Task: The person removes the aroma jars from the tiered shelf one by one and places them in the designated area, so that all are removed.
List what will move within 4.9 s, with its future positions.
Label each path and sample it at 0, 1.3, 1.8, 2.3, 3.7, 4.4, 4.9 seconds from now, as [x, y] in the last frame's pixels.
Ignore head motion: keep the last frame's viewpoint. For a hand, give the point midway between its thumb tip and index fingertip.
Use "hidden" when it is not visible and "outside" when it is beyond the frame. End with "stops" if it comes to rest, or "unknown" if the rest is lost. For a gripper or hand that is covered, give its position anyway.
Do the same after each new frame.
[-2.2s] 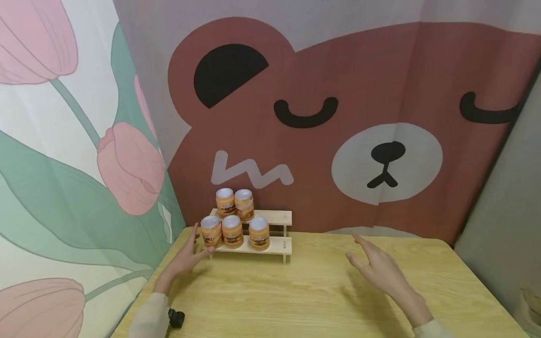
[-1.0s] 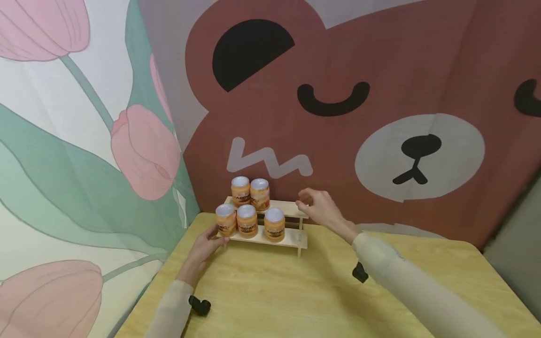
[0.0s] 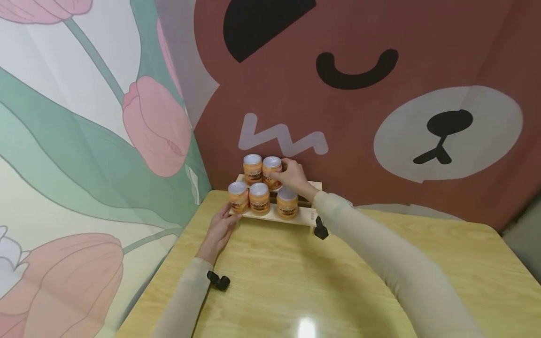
orange aroma jar: [272, 172] [303, 169] [328, 174] [360, 184] [465, 225] stops
right hand: [274, 170] [305, 164] [332, 167] [365, 179] [473, 221] [478, 224] [489, 214]

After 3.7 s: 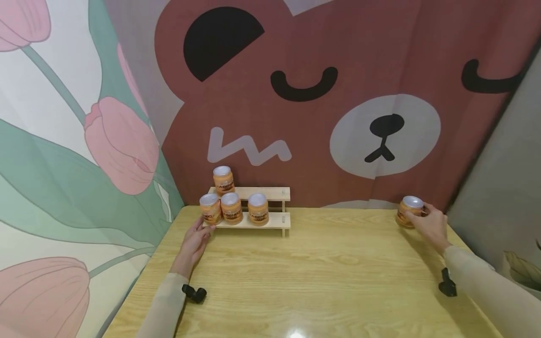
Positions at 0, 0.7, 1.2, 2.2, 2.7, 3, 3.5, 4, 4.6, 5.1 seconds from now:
right hand: [416, 207] [420, 210] [426, 200] [331, 176] [286, 177] [263, 171] [239, 172] [226, 174] stops

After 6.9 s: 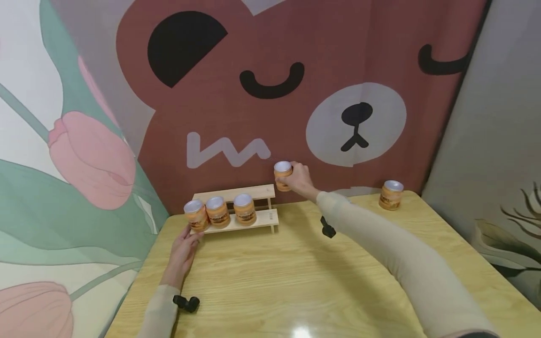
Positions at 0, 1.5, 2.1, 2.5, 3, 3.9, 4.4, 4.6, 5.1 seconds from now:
orange aroma jar: [283, 176] [358, 194] [362, 197] stops
right hand: [283, 172] [362, 190] [367, 191] [366, 187] [344, 178] [277, 197] [253, 206] [248, 206] [247, 206]

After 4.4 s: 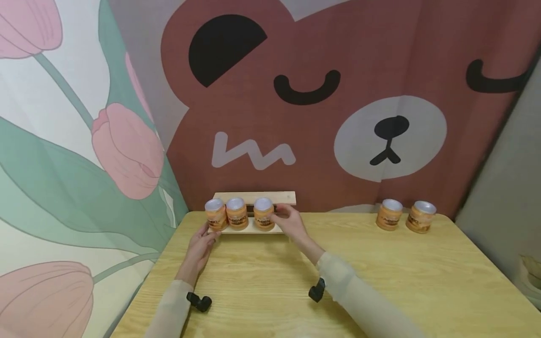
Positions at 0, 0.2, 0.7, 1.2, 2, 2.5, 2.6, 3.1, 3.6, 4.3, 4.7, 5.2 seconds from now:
orange aroma jar: [264, 214] [264, 214] [263, 213] [265, 214] [282, 207] [300, 207] [304, 207] [326, 210] [348, 212] [355, 218] stops
right hand: [273, 211] [268, 211] [267, 211] [269, 211] [287, 204] [305, 205] [310, 206] [332, 208] [354, 210] [373, 210] [351, 207] [310, 207]

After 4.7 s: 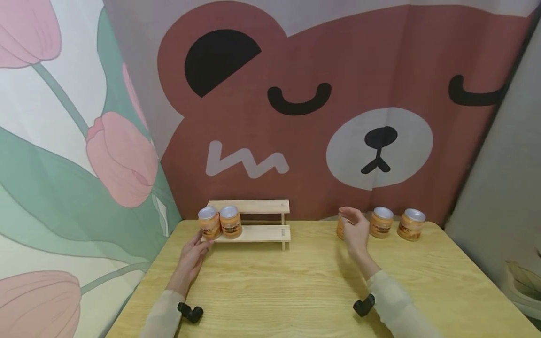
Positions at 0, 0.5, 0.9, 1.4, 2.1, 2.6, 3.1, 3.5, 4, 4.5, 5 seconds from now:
orange aroma jar: [231, 222] [231, 222] [231, 222] [231, 222] [231, 221] [232, 221] [245, 217] [262, 215] [286, 214] [306, 214] [323, 218]
right hand: [343, 213] [303, 213] [273, 219] [255, 218] [234, 221] [234, 222] [248, 219] [265, 216] [290, 216] [311, 216] [328, 219]

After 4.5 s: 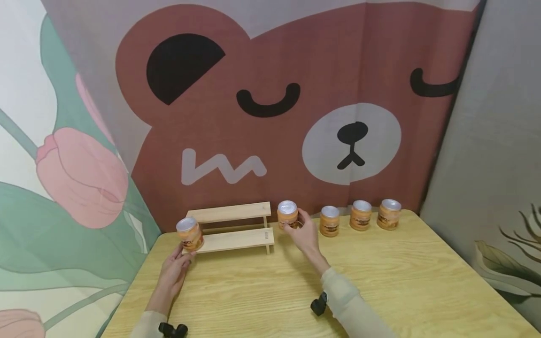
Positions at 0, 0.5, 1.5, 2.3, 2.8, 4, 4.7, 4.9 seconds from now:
orange aroma jar: [287, 215] [305, 217] [313, 219] stops
right hand: [292, 217] [310, 218] [316, 221] [316, 207] [280, 203] [192, 232] stops

